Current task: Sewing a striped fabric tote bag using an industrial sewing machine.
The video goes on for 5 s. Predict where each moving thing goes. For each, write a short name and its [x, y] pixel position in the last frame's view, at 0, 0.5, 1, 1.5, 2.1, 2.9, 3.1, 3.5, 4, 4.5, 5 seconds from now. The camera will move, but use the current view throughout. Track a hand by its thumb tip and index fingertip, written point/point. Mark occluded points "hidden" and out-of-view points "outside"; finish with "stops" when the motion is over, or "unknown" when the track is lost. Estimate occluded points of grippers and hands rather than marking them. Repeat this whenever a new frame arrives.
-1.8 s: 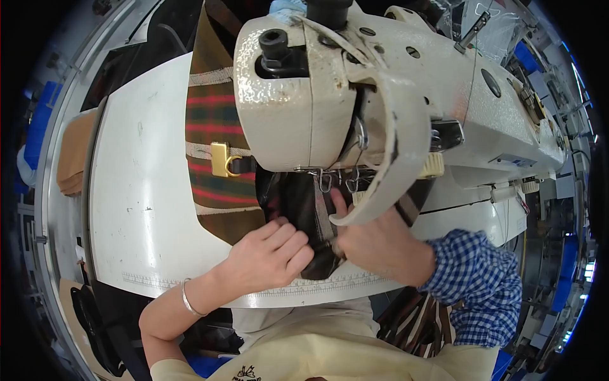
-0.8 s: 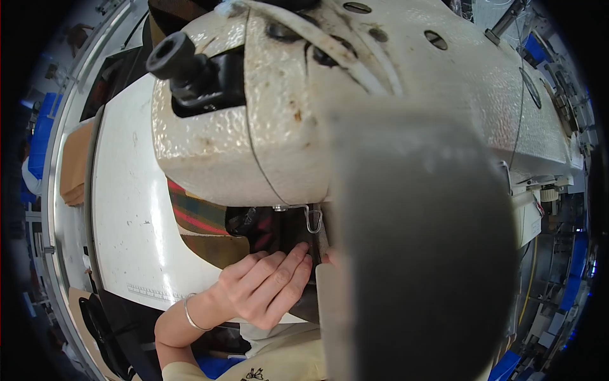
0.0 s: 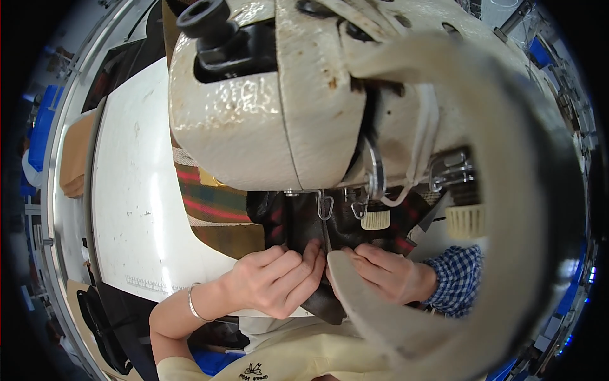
striped brown fabric tote bag: [295, 215] [297, 211] [285, 203] [264, 200] [229, 194] [304, 195] [302, 196] [299, 191] [275, 213] [264, 221] [296, 221]
left hand: [299, 275]/[311, 253] [322, 309]/[312, 261] [334, 299]/[313, 229] [332, 289]/[312, 219] [331, 269]/[311, 202] [295, 275]/[296, 259] [296, 314]/[297, 300] [291, 264]/[304, 249] [296, 256]/[306, 249] [288, 275]/[311, 253] [302, 278]/[312, 268]
right hand: [345, 279]/[340, 262] [343, 273]/[336, 248] [352, 277]/[335, 247] [348, 265]/[338, 239] [349, 245]/[351, 238] [366, 263]/[360, 241] [360, 293]/[356, 278] [351, 261]/[342, 247] [348, 267]/[347, 251] [345, 278]/[342, 260] [348, 280]/[349, 264]

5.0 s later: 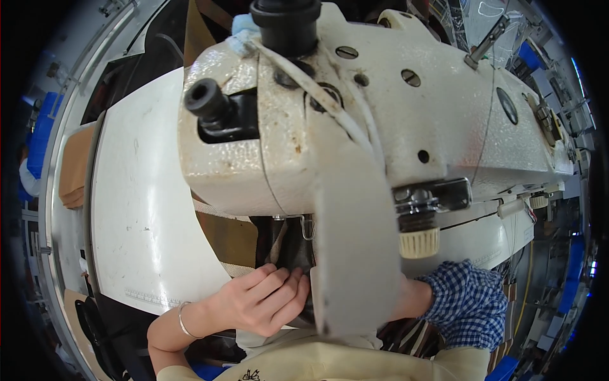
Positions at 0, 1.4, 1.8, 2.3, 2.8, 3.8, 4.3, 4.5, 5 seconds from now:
striped brown fabric tote bag: [282, 234] [270, 194] [266, 184] [285, 199] [286, 210] [230, 213] [224, 199] [221, 187] [291, 209]
left hand: [288, 288]/[297, 279] [292, 247]/[295, 244] [301, 237]/[300, 235] [296, 261]/[307, 239] [297, 272]/[305, 238] [292, 249]/[304, 219] [289, 235]/[297, 218] [287, 239]/[284, 219] [275, 294]/[282, 286]
right hand: [333, 290]/[333, 275] [335, 311]/[341, 300] [334, 275]/[334, 263] [330, 292]/[334, 270] [330, 295]/[326, 259] [332, 268]/[336, 252] [331, 252]/[330, 245] [335, 240]/[331, 227] [362, 290]/[347, 280]

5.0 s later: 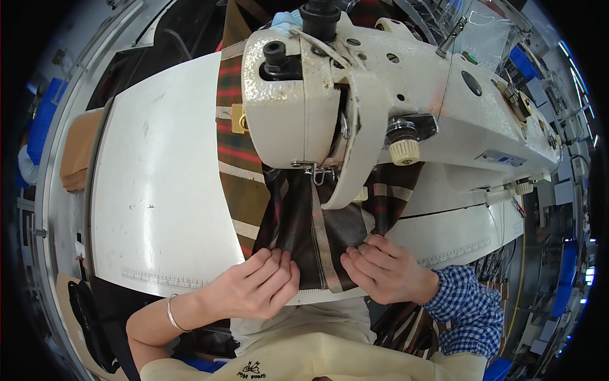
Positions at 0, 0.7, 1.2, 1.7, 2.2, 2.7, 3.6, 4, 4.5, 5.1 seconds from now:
striped brown fabric tote bag: [297, 190] [286, 194] [289, 196] [256, 205] [293, 202] [295, 202] [295, 198] [298, 191] [302, 186] [286, 180]
left hand: [278, 273]/[286, 263] [218, 263]/[222, 241] [287, 253]/[294, 245] [283, 270]/[296, 252] [293, 274]/[306, 260] [302, 290]/[307, 277] [313, 266]/[312, 223] [291, 260]/[301, 241] [270, 247]/[275, 239] [261, 251]/[273, 245]
right hand: [361, 271]/[348, 259] [334, 248]/[335, 248] [336, 263]/[330, 245] [333, 273]/[333, 253] [331, 275]/[331, 256] [334, 276]/[326, 251] [336, 278]/[324, 252] [332, 272]/[335, 252] [379, 254]/[376, 235] [345, 274]/[325, 258]

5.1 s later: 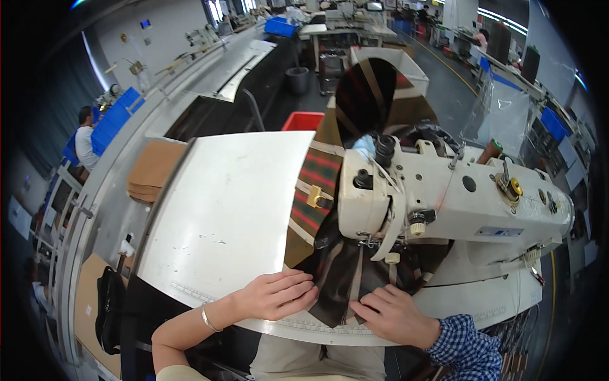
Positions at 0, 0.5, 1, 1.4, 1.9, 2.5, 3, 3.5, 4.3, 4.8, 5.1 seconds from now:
striped brown fabric tote bag: [335, 243] [338, 243] [334, 244] [317, 229] [318, 232] [344, 256] [324, 262] [298, 256] [290, 244] [342, 254] [337, 253]
left hand: [306, 292]/[318, 288] [319, 312]/[337, 292] [336, 287]/[339, 281] [341, 275]/[338, 273] [344, 274]/[350, 275] [345, 304]/[357, 278] [343, 301]/[353, 275] [342, 293]/[352, 268] [340, 284]/[343, 260] [288, 292]/[296, 283] [325, 296]/[334, 289]
right hand: [368, 323]/[355, 306] [368, 324]/[361, 310] [364, 339]/[362, 326] [356, 306]/[361, 303] [357, 308]/[356, 292] [356, 332]/[363, 300] [363, 326]/[360, 300] [366, 320]/[360, 292] [376, 293]/[369, 277] [411, 292]/[406, 278] [368, 307]/[359, 295]

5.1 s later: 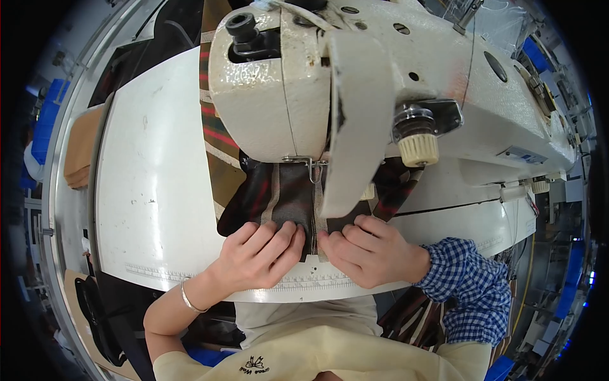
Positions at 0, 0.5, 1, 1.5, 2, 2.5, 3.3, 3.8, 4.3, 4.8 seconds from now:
striped brown fabric tote bag: [290, 183] [219, 185] [290, 189] [302, 186] [305, 186] [303, 196] [286, 189] [256, 180] [396, 187] [350, 163]
left hand: [285, 241]/[294, 231] [277, 257]/[291, 236] [302, 249]/[310, 234] [313, 250]/[322, 232] [311, 255]/[317, 240] [293, 260]/[298, 234] [312, 238]/[320, 206] [309, 213]/[320, 181] [297, 202]/[308, 180] [278, 206]/[299, 187]
right hand: [342, 247]/[327, 236] [336, 256]/[333, 244] [346, 259]/[341, 242] [355, 256]/[352, 244] [350, 255]/[342, 237] [341, 271]/[338, 251] [342, 266]/[343, 244] [346, 244]/[347, 241] [336, 233]/[336, 216] [324, 225]/[320, 200]

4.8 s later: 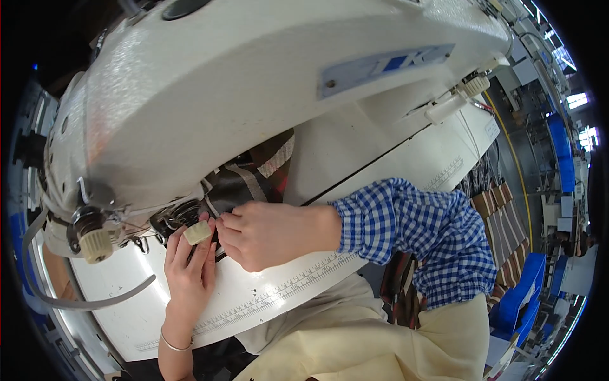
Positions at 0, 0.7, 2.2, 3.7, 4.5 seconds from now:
striped brown fabric tote bag: [245, 179] [273, 182] [173, 235] hidden [164, 27]
left hand: [206, 247]/[212, 224] [211, 260]/[214, 241] [207, 260]/[209, 231] [193, 232]/[198, 211] [190, 224]/[199, 197]
right hand: [249, 245]/[235, 226] [249, 252]/[229, 235] [264, 245]/[252, 231] [255, 228]/[235, 194] [242, 171]/[244, 190]

